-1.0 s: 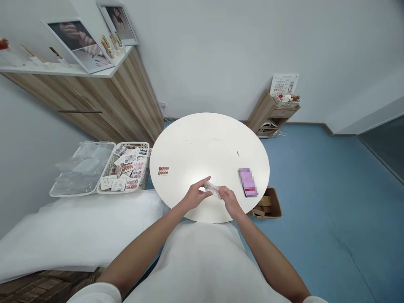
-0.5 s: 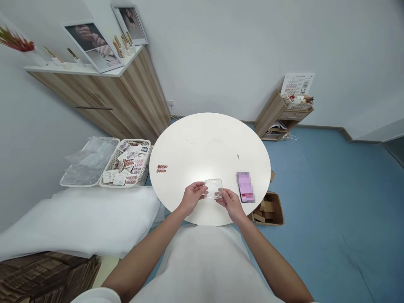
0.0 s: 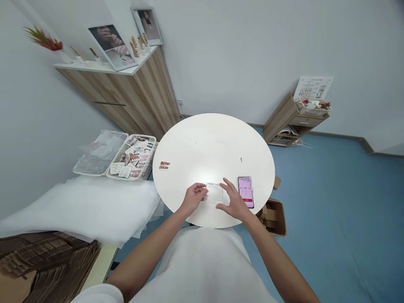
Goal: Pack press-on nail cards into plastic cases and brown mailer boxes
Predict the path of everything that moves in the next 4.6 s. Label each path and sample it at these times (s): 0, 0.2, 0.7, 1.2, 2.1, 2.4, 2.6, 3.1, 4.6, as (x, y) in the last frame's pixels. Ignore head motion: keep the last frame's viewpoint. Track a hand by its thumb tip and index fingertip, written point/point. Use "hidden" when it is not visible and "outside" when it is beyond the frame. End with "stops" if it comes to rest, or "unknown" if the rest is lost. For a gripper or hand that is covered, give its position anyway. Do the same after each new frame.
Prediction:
clear plastic hinged case: (214, 193) (213, 192) (213, 191) (214, 189) (211, 186) (212, 189) (213, 188) (216, 183) (210, 186)
left hand: (207, 189)/(205, 186) (206, 189)/(204, 186) (207, 188)/(205, 185) (208, 203)/(208, 177) (209, 197)/(208, 176) (210, 201)/(208, 179) (211, 201)/(209, 179) (211, 192)/(208, 175) (205, 196)/(203, 189)
right hand: (217, 205)/(219, 184) (217, 206)/(215, 187) (217, 204)/(215, 184) (219, 201)/(216, 185) (216, 198)/(214, 185) (216, 201)/(216, 189) (218, 200)/(219, 189) (219, 192)/(221, 182) (217, 198)/(217, 189)

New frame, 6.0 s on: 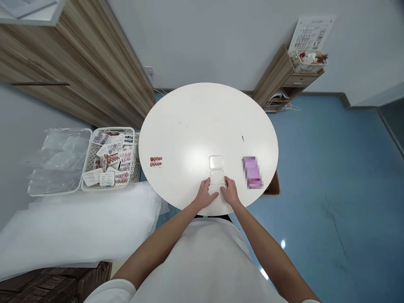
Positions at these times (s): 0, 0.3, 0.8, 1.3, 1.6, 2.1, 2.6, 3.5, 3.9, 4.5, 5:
card of red press-on nails: (156, 162) (156, 162) (156, 162) (156, 162) (156, 162) (156, 162) (163, 170) (218, 177) (217, 176) (217, 177) (220, 184)
left hand: (218, 193)/(210, 176) (215, 195)/(208, 181) (173, 199)/(169, 192) (150, 173)/(148, 160) (153, 169)/(151, 154) (152, 169)/(153, 157) (160, 178)/(159, 164) (213, 185)/(214, 171) (213, 184)/(212, 170) (211, 182)/(211, 175) (214, 185)/(211, 180)
right hand: (223, 187)/(224, 177) (223, 188)/(225, 176) (209, 193)/(203, 183) (174, 174)/(171, 163) (165, 169)/(164, 156) (163, 168)/(163, 156) (171, 177)/(170, 161) (222, 184)/(221, 170) (222, 183)/(221, 169) (224, 177)/(220, 170) (226, 183)/(224, 175)

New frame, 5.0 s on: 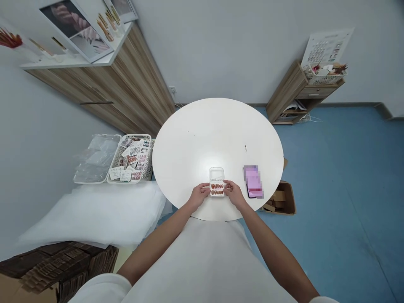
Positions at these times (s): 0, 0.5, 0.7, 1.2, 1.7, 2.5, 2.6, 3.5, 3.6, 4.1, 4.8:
clear plastic hinged case: (217, 183) (216, 187) (215, 187) (218, 192) (218, 190) (218, 185) (218, 185) (217, 186) (217, 186) (211, 185) (187, 182)
card of red press-on nails: (217, 189) (214, 196) (213, 198) (218, 196) (218, 192) (218, 186) (218, 187) (217, 187) (217, 187) (211, 185) (186, 182)
left hand: (211, 190)/(211, 186) (206, 195)/(207, 189) (205, 197)/(207, 191) (209, 195)/(210, 189) (207, 190)/(211, 188) (213, 193)/(213, 192) (212, 193)/(214, 195) (213, 198)/(209, 177) (213, 198)/(210, 178) (206, 195)/(201, 179) (182, 191)/(180, 178)
right hand: (224, 190)/(223, 182) (225, 180)/(221, 178) (224, 181)/(221, 176) (229, 187)/(224, 182) (228, 186)/(223, 181) (226, 189)/(224, 186) (226, 189)/(224, 185) (224, 190)/(225, 178) (223, 191)/(224, 177) (219, 194)/(218, 176) (193, 188)/(194, 173)

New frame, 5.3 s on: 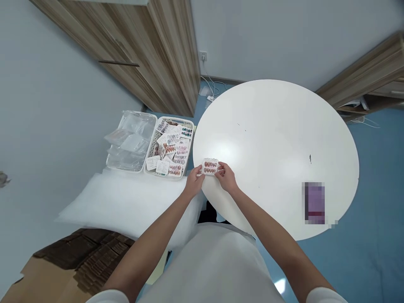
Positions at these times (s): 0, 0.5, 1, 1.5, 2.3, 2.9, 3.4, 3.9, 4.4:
clear plastic hinged case: (210, 167) (209, 159) stops
card of red press-on nails: (210, 167) (209, 159) stops
white foam wrapping sheet: hidden hidden hidden hidden (175, 199) (169, 211) (160, 217) (206, 216) (272, 210)
left hand: (204, 174)/(203, 164) (201, 169)/(199, 159) (203, 172)/(199, 159) (204, 176)/(197, 163) (186, 227)/(183, 219) (176, 241)/(172, 232) (162, 236)/(169, 221) (200, 226)/(191, 209) (252, 209)/(244, 190)
right hand: (218, 173)/(219, 163) (215, 168)/(218, 157) (212, 168)/(218, 157) (213, 174)/(221, 162) (200, 215)/(197, 207) (177, 210)/(178, 204) (169, 239)/(168, 211) (241, 251)/(243, 226) (311, 250)/(302, 238)

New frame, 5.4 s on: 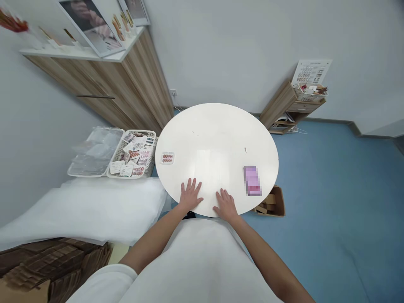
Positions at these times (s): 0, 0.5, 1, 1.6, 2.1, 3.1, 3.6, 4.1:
clear plastic hinged case: (167, 158) (167, 158) (167, 158) (168, 159) (196, 169) (211, 189) stops
card of red press-on nails: (167, 158) (167, 158) (167, 158) (183, 164) (196, 168) (211, 190) stops
left hand: (203, 198)/(202, 183) (191, 190)/(190, 177) (162, 167)/(157, 158) (160, 163)/(161, 158) (185, 174)/(187, 167) (199, 189)/(199, 183) (200, 188)/(200, 182) unknown
right hand: (216, 207)/(217, 192) (215, 197)/(216, 194) (180, 175)/(180, 167) (172, 170)/(174, 159) (202, 184)/(202, 172) unknown

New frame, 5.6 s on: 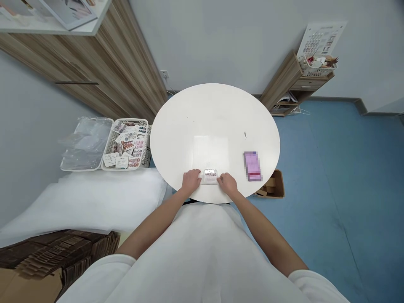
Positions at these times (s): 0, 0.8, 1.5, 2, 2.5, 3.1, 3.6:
white foam wrapping sheet: (210, 162) (212, 161) (213, 166) (214, 166) (213, 167) (213, 170) (210, 164)
left hand: (199, 178)/(201, 174) (206, 185)/(208, 180) (208, 193)/(210, 184) (209, 193)/(211, 186) (209, 193)/(214, 188) (207, 187)/(211, 182) (204, 173)/(206, 172)
right hand: (219, 179)/(221, 183) (215, 188)/(213, 183) (215, 193)/(212, 184) (217, 193)/(213, 185) (216, 192)/(213, 185) (220, 187)/(214, 184) (216, 172)/(214, 170)

